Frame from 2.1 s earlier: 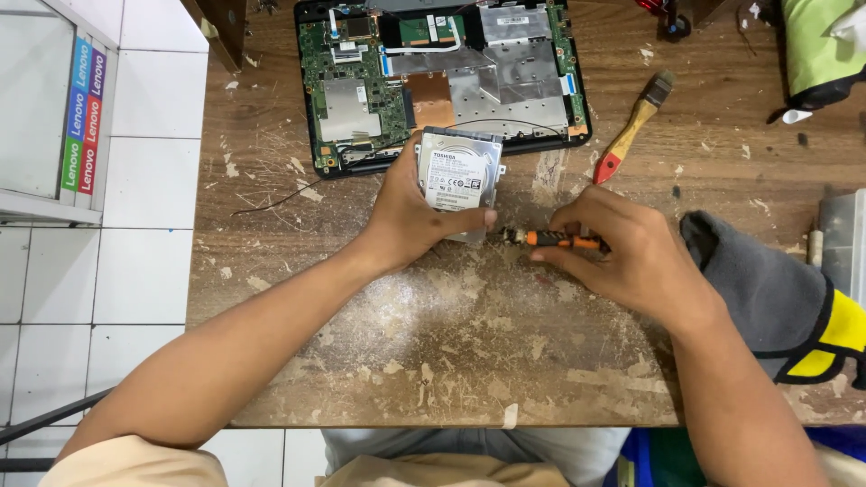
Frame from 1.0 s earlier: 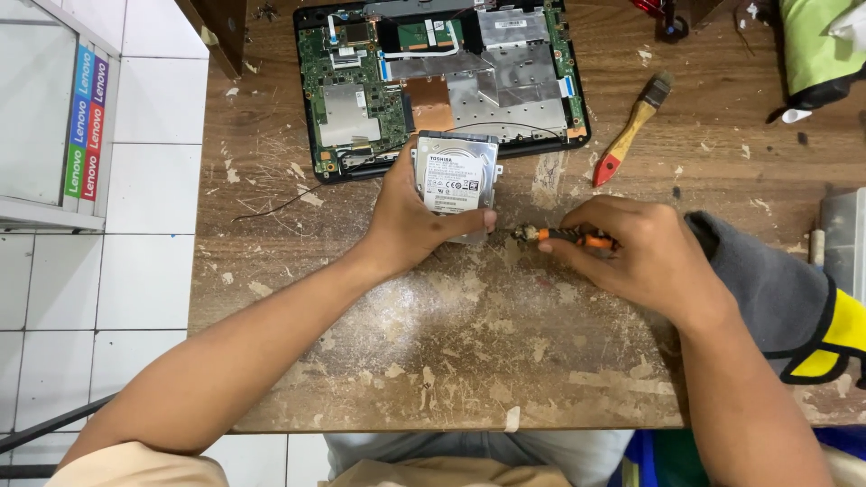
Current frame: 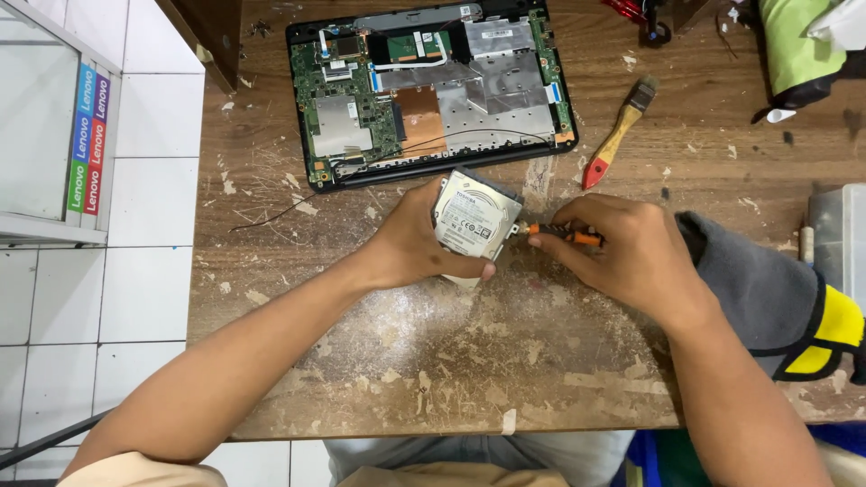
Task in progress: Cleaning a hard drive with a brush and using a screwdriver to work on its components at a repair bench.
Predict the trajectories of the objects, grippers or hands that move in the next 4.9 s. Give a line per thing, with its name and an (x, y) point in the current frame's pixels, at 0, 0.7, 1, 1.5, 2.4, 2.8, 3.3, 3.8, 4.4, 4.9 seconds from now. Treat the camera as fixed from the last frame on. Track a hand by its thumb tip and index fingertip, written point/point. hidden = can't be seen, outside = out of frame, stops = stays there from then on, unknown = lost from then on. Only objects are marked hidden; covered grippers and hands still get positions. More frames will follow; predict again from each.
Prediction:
silver Toshiba hard drive: (472, 223) (476, 231) (477, 232) (476, 228) (465, 214) (462, 215) (463, 213) (467, 215) (477, 232) (432, 217)
orange and black screwdriver: (556, 233) (552, 234) (550, 232) (565, 216) (551, 224) stops
wooden brush with red-tipped handle: (618, 133) (618, 133) (618, 133) (618, 133) (618, 133) (618, 133) (629, 150) (614, 210) (571, 247) (560, 250)
thin metal drive bracket: (507, 242) (508, 252) (508, 253) (507, 252) (500, 223) (498, 225) (499, 223) (503, 229) (512, 256) (528, 282)
left hand: (489, 275)/(482, 203) (489, 283)/(488, 216) (487, 284)/(486, 219) (488, 282)/(485, 220) (477, 252)/(464, 193) (476, 251)/(466, 192) (484, 257)/(474, 185) (487, 262)/(475, 189) (483, 284)/(484, 215) (468, 215)/(445, 202)
right hand: (539, 242)/(553, 226) (536, 246)/(553, 221) (542, 243)/(558, 219) (557, 226)/(579, 206) (552, 238)/(561, 213) (599, 183)/(588, 155) (632, 182)/(613, 162) (589, 201)/(591, 204) (523, 260)/(522, 259) (545, 270)/(536, 265)

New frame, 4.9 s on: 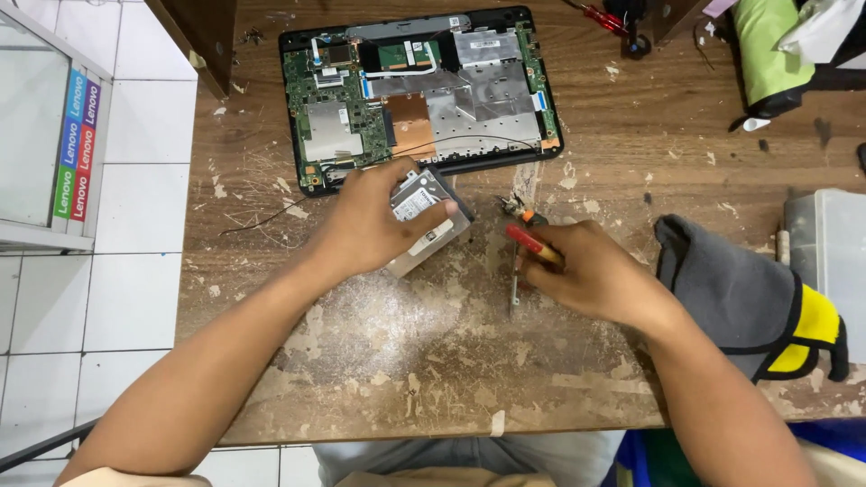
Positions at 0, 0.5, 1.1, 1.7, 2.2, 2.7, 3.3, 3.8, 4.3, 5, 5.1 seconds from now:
silver Toshiba hard drive: (421, 219) (410, 234) (433, 234) (389, 236) stops
wooden brush with red-tipped handle: (545, 252) (544, 257) (544, 252) (535, 249) (573, 227) (549, 242) (548, 237) (542, 258) (518, 269) (537, 236) (541, 233)
thin metal drive bracket: (516, 284) (519, 291) (526, 295) (495, 285) (491, 286) (490, 285) (490, 282) (489, 286) stops
left hand: (456, 217)/(434, 205) (428, 224)/(402, 214) (446, 243)/(434, 213) (498, 311)/(482, 264) (503, 326)/(493, 258) (486, 318)/(476, 263) (486, 318)/(487, 238) (489, 320)/(482, 257) (485, 316)/(484, 256) (491, 327)/(488, 251) (488, 334)/(485, 254)
right hand: (532, 272)/(523, 268) (533, 273)/(523, 257) (537, 272)/(529, 258) (512, 273)/(515, 257) (576, 203)/(539, 224) (515, 251)/(511, 237) (512, 241)/(506, 230) (501, 272)/(505, 253) (482, 281)/(500, 275) (501, 256)/(509, 250) (504, 251)/(514, 255)

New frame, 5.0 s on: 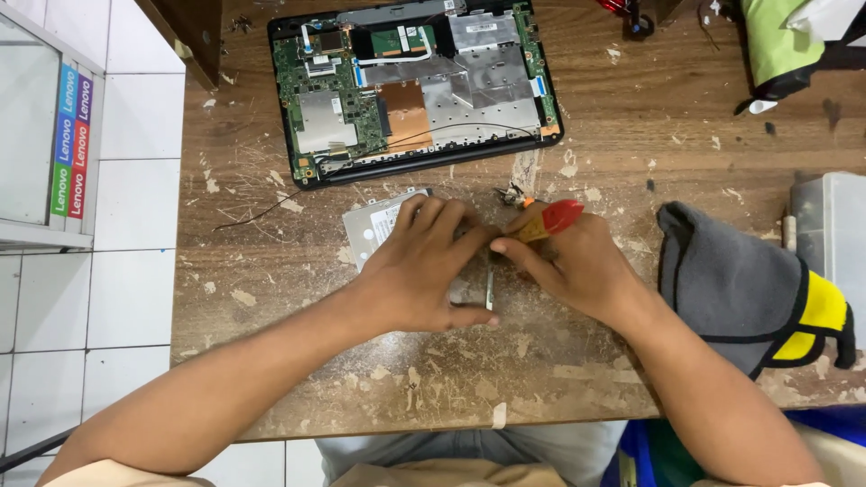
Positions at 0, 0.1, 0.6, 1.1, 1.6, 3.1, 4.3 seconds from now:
wooden brush with red-tipped handle: (536, 226) (540, 223) (543, 223) (542, 231) (546, 253) (536, 278) (542, 275)
right hand: (499, 246)/(508, 240) (502, 241)/(513, 245) (508, 240)/(520, 239) (503, 244)/(517, 238) (503, 267)/(516, 267) (494, 292)/(515, 294) (497, 288)/(519, 287)

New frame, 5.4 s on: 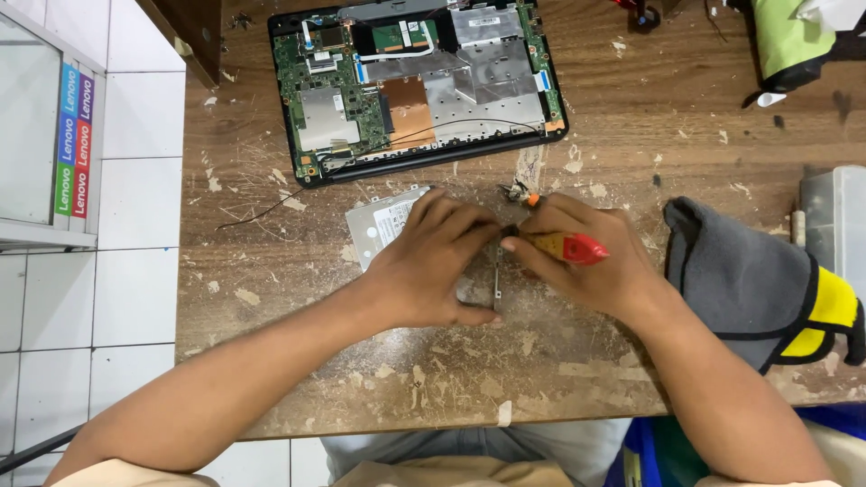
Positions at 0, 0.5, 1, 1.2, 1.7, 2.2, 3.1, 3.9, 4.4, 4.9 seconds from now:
wooden brush with red-tipped handle: (553, 243) (551, 240) (551, 270) (554, 243) (548, 257) (556, 245) (550, 250) (548, 264) (544, 275) (558, 243)
right hand: (510, 244)/(524, 239) (508, 244)/(520, 239) (507, 292)/(520, 293) (508, 253)/(521, 252) (501, 259)/(519, 262) (512, 250)/(527, 244) (506, 254)/(523, 249) (501, 282)/(514, 280) (502, 298)/(514, 295) (514, 244)/(532, 243)

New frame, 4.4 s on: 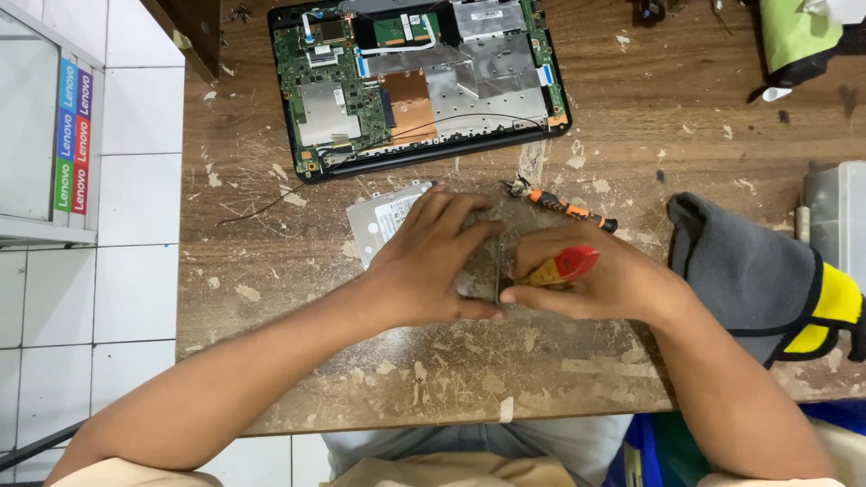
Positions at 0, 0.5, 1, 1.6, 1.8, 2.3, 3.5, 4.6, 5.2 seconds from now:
wooden brush with red-tipped handle: (548, 272) (562, 239) (558, 237) (560, 225) (565, 225) (551, 289) (552, 284) (582, 222) (560, 199)
thin metal drive bracket: (499, 268) (500, 270) (498, 269) (496, 268) (495, 270) (496, 264) (496, 264) (496, 265) (498, 250)
left hand: (499, 318)/(496, 232) (499, 315)/(493, 233) (498, 316)/(487, 235) (493, 313)/(486, 231) (493, 313)/(485, 230) (492, 315)/(491, 230) (492, 315)/(489, 229) (494, 315)/(488, 230) (490, 298)/(495, 206)
right hand: (506, 294)/(517, 291) (518, 240)/(536, 239) (515, 235)/(530, 232) (513, 228)/(527, 225) (514, 233)/(525, 232) (506, 303)/(525, 300) (519, 305)/(519, 303) (527, 223)/(545, 221) (559, 209)/(571, 209)

